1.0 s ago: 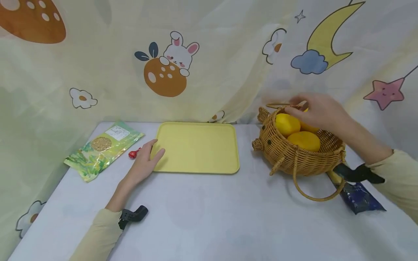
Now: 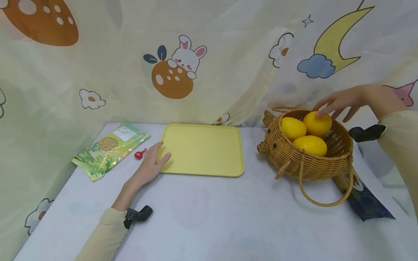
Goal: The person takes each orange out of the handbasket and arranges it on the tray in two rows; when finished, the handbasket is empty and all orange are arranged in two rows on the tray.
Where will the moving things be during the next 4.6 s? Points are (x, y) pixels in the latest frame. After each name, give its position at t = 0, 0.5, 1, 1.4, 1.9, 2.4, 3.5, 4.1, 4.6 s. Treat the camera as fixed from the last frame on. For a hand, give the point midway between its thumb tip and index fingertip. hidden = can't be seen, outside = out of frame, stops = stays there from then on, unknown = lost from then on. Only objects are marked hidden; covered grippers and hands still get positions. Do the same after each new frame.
orange: (317, 123) (318, 124) (319, 125) (320, 125) (320, 125) (330, 110) (219, 114) (179, 122) (171, 124)
right hand: (318, 113) (313, 116) (311, 122) (310, 123) (309, 125) (320, 109) (213, 109) (174, 117) (168, 118)

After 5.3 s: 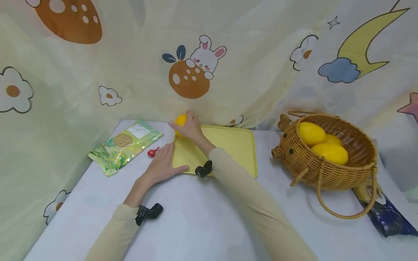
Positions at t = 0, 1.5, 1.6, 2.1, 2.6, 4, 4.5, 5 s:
orange: (182, 125) (199, 127) stops
orange: (312, 133) (312, 133) (312, 133) (312, 133) (312, 134) (323, 117) (293, 99) (256, 103)
right hand: (180, 117) (320, 130) (321, 124) (310, 125) (307, 129) (317, 108) (292, 90) (253, 89)

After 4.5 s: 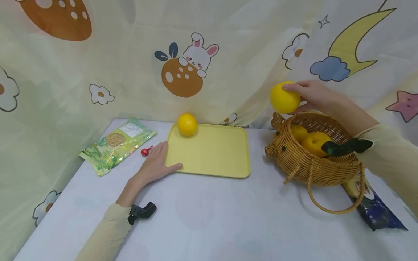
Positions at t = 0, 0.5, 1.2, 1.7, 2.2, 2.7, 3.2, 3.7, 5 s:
orange: (285, 97) (249, 102) (223, 109) (213, 119) (206, 124) (199, 125) stops
right hand: (285, 89) (246, 87) (220, 104) (209, 115) (203, 119) (200, 120) (206, 125) (253, 157) (299, 164)

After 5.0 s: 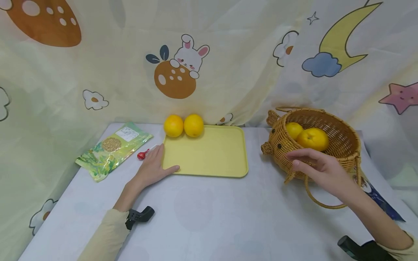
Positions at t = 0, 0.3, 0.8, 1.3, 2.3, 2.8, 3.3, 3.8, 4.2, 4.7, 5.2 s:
orange: (313, 139) (313, 139) (313, 139) (313, 139) (311, 141) (311, 140) (311, 141) (311, 141) (317, 128) (287, 99) (233, 109)
right hand: (294, 161) (299, 158) (304, 153) (316, 121) (304, 136) (302, 138) (301, 141) (302, 141) (311, 120) (287, 91) (230, 103)

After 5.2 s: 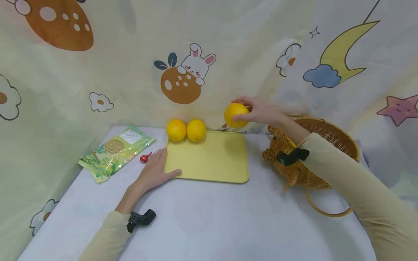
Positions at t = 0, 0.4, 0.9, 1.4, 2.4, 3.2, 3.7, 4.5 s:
orange: (236, 115) (219, 123) (217, 130) (215, 132) stops
right hand: (234, 109) (216, 120) (214, 129) (212, 130) (224, 152) (285, 157) (306, 129) (288, 134)

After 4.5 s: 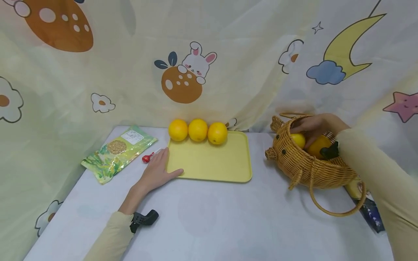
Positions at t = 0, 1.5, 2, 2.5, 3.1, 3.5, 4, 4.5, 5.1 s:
orange: (298, 140) hidden (270, 108) (241, 129) (237, 132) (239, 135) stops

